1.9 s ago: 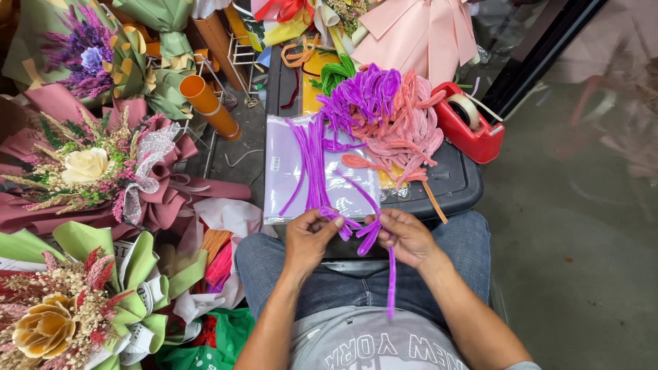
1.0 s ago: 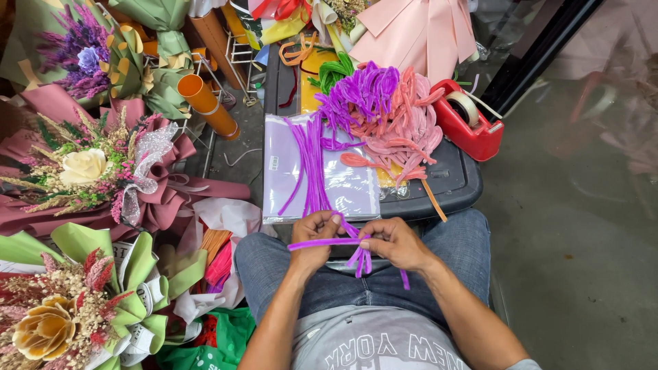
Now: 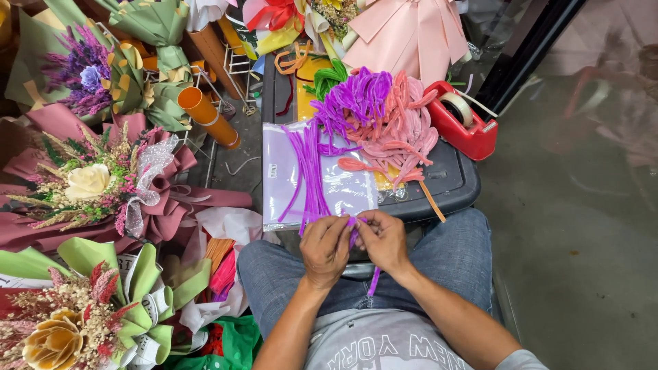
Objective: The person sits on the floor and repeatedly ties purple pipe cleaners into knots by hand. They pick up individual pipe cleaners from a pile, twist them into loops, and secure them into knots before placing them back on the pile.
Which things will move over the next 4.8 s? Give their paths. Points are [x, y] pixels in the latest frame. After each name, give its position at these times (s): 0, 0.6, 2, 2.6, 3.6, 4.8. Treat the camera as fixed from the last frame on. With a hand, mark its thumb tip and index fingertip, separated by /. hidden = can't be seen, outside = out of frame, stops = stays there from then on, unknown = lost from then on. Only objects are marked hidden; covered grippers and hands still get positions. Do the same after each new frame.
looped purple pipe cleaner bundle: [353, 225] [348, 225] [350, 245] [355, 244] [356, 249] [350, 245]
left hand: [349, 223]/[350, 218] [340, 222]/[334, 226] [341, 251]/[341, 258] [348, 238]/[351, 252] [350, 244]/[354, 253] [348, 239]/[353, 245]
right hand: [357, 222]/[353, 221] [355, 222]/[353, 221] [350, 242]/[344, 237] [353, 242]/[349, 234] [354, 243]/[350, 237] [350, 233]/[344, 222]

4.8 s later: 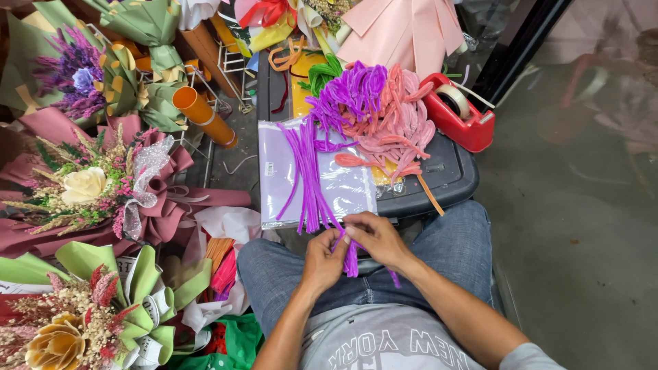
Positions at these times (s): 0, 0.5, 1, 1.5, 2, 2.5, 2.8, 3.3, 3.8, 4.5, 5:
looped purple pipe cleaner bundle: [349, 242] [353, 240] [326, 234] [350, 250] [356, 253] [357, 254] [366, 248] [364, 249] [364, 261] [371, 246] [344, 239]
left hand: [347, 236]/[352, 242] [358, 240]/[360, 237] [326, 228]/[332, 232] [351, 254]/[359, 248] [355, 257]/[363, 257] [355, 257]/[364, 259] [365, 252]/[372, 266] [361, 252]/[371, 263] [362, 256]/[372, 273] [367, 249]/[373, 266] [342, 241]/[351, 242]
right hand: [348, 229]/[342, 219] [349, 205]/[343, 210] [366, 248]/[362, 249] [379, 187]/[373, 191] [366, 184]/[351, 187] [367, 188]/[357, 194] [385, 173]/[385, 177] [367, 194]/[370, 207] [364, 200]/[370, 217] [386, 194]/[390, 209] [363, 236]/[359, 236]

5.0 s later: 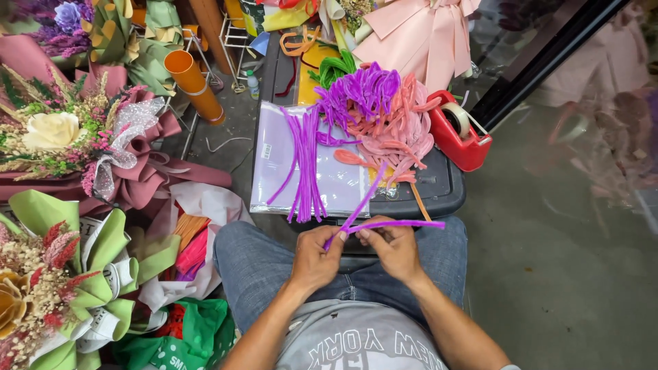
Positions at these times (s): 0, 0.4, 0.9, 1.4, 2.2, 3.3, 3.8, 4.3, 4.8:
looped purple pipe cleaner bundle: [343, 231] [349, 236] [355, 235] [355, 235] [358, 235] [352, 245] [358, 239] [364, 241] [365, 235]
left hand: [342, 232]/[350, 235] [343, 242]/[347, 245] [351, 243]/[352, 244] [349, 238]/[350, 240] [356, 243]/[357, 242] [352, 248]/[352, 266] [347, 245]/[347, 236] [346, 242]/[348, 247] [350, 254]/[350, 268]
right hand: [361, 231]/[358, 230] [352, 237]/[353, 231] [354, 229]/[363, 246] [358, 228]/[359, 242] [355, 226]/[362, 241] [380, 185]/[362, 194] [356, 231]/[356, 235] [358, 242]/[359, 240] [362, 232]/[365, 233]

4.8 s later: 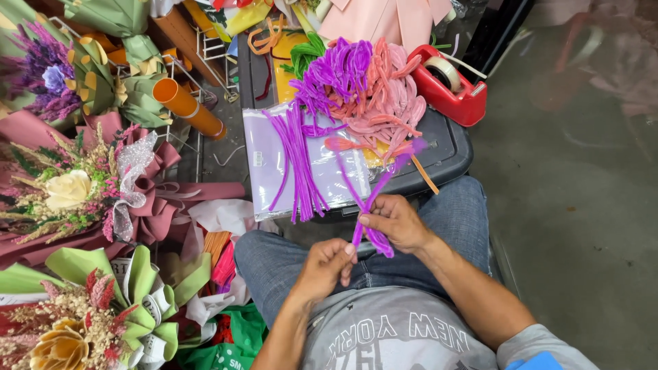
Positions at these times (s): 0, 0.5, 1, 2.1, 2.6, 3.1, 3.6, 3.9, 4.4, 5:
left hand: [353, 246]/[356, 259] [352, 244]/[352, 241] [351, 245]/[354, 244] [366, 244]/[362, 246] [355, 247]/[358, 248] [357, 245]/[360, 245] [353, 243]/[357, 253] [358, 243]/[364, 256] [364, 247]/[363, 248] [356, 250]/[364, 269]
right hand: [360, 223]/[363, 222] [354, 228]/[357, 228] [356, 232]/[361, 230] [350, 225]/[356, 222] [357, 236]/[359, 229] [357, 232]/[356, 227] [360, 233]/[362, 230] [358, 225]/[361, 227] stops

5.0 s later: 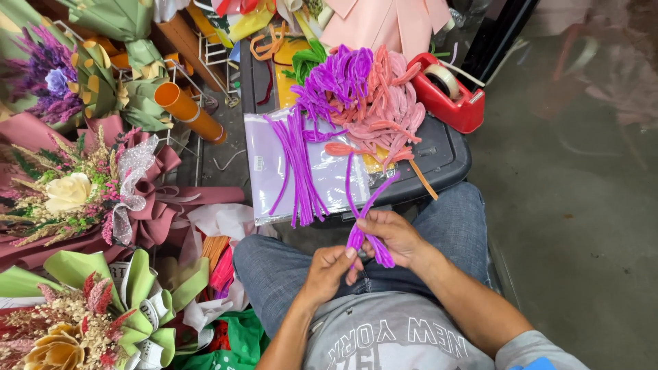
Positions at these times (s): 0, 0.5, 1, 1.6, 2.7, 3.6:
left hand: [354, 250]/[363, 269] [359, 255]/[362, 272] [356, 247]/[366, 257] [355, 243]/[357, 259] stops
right hand: [358, 223]/[359, 229] [356, 226]/[359, 235] [363, 230]/[355, 229] [357, 235]/[359, 229] stops

